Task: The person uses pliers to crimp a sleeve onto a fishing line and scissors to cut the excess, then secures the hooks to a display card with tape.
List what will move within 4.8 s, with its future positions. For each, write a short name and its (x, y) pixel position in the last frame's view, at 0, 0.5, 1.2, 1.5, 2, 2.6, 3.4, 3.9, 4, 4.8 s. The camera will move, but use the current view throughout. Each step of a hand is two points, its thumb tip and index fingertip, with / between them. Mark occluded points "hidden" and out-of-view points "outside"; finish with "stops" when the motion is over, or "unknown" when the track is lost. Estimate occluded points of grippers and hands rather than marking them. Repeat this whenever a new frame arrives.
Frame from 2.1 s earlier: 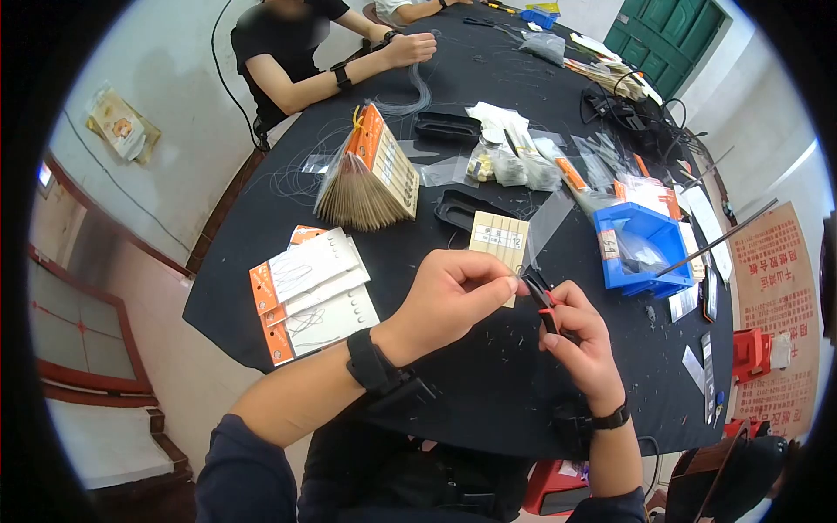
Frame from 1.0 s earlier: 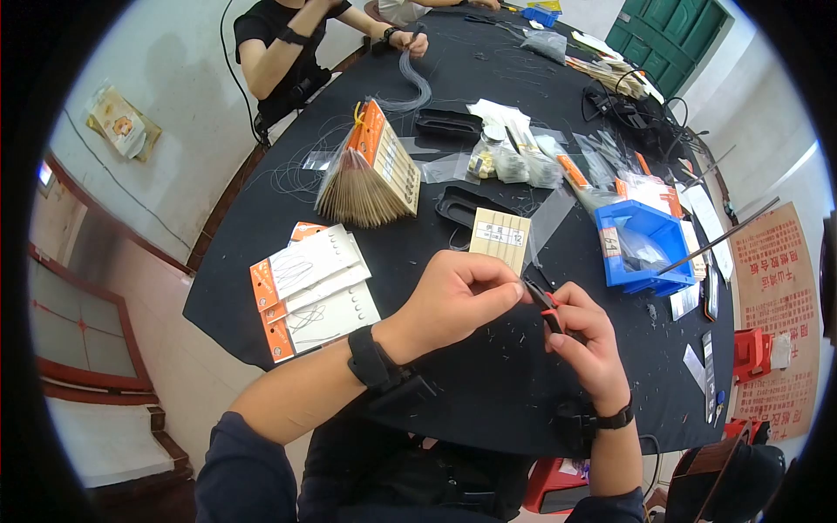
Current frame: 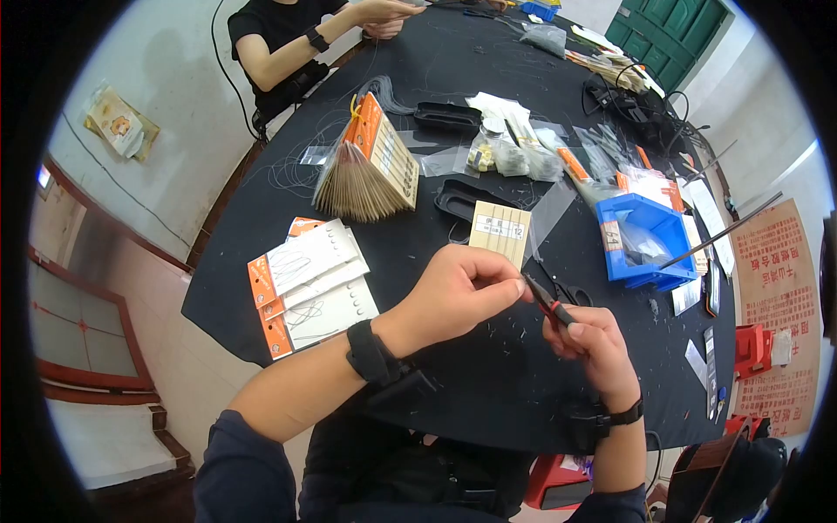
red-handled pliers: (552, 306) (553, 309) (555, 315) (550, 299) (639, 257) (591, 282) (585, 290) (581, 292) (582, 292) (584, 305)
fishing line with small metal fitting: (523, 276) (523, 281) (525, 285) (521, 273) (534, 287) (546, 331) (547, 337) stops
left hand: (516, 289)/(519, 298) (519, 294)/(520, 306) (520, 295)/(521, 308) (516, 284)/(520, 293) (523, 293)/(525, 305) (537, 336)/(536, 347) (539, 344)/(535, 352) (543, 349)/(540, 359) (543, 349)/(540, 359) (539, 343)/(536, 354)
right hand: (571, 329)/(561, 347) (584, 322)/(590, 352) (591, 314)/(602, 349) (578, 316)/(578, 348) (609, 289)/(612, 300) (552, 342)/(560, 324) (552, 349)/(560, 332) (556, 350)/(564, 337) (557, 350)/(565, 337) (548, 348)/(554, 330)

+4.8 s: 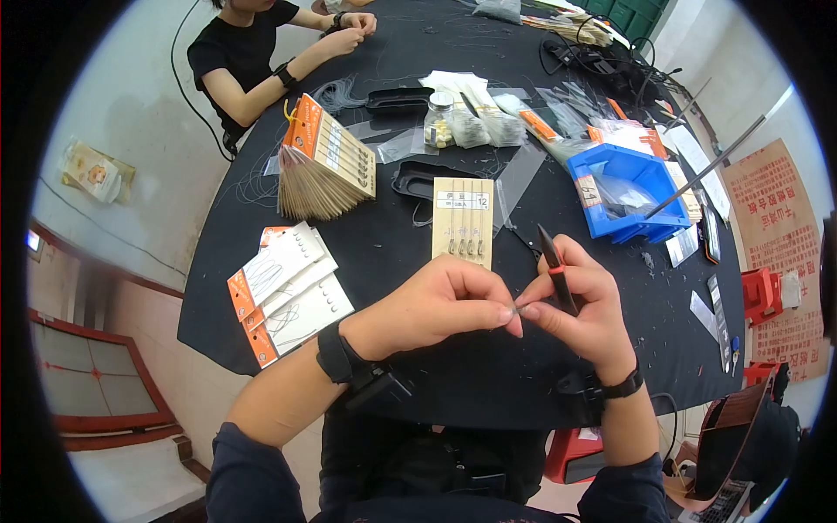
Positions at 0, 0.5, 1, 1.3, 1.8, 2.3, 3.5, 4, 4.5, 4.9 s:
red-handled pliers: (556, 268) (557, 266) (559, 269) (556, 274) (543, 266) (571, 243) (530, 273) (528, 274) (527, 277) (525, 285)
fishing line with small metal fitting: (517, 310) (517, 309) (516, 308) (514, 308) (511, 310) (506, 279) (494, 259) (492, 257) stops
left hand: (509, 316)/(510, 327) (507, 312)/(506, 325) (504, 315)/(507, 325) (506, 315)/(509, 325) (505, 317)/(506, 326) (495, 289)/(500, 298) (481, 270)/(486, 275) stops
right hand: (522, 319)/(527, 299) (521, 323)/(527, 301) (522, 323)/(527, 292) (528, 315)/(531, 293) (523, 317)/(529, 299) (553, 280)/(553, 289) (536, 311)/(550, 299) (533, 308)/(547, 298) (535, 307)/(549, 302) (540, 296)/(546, 326)

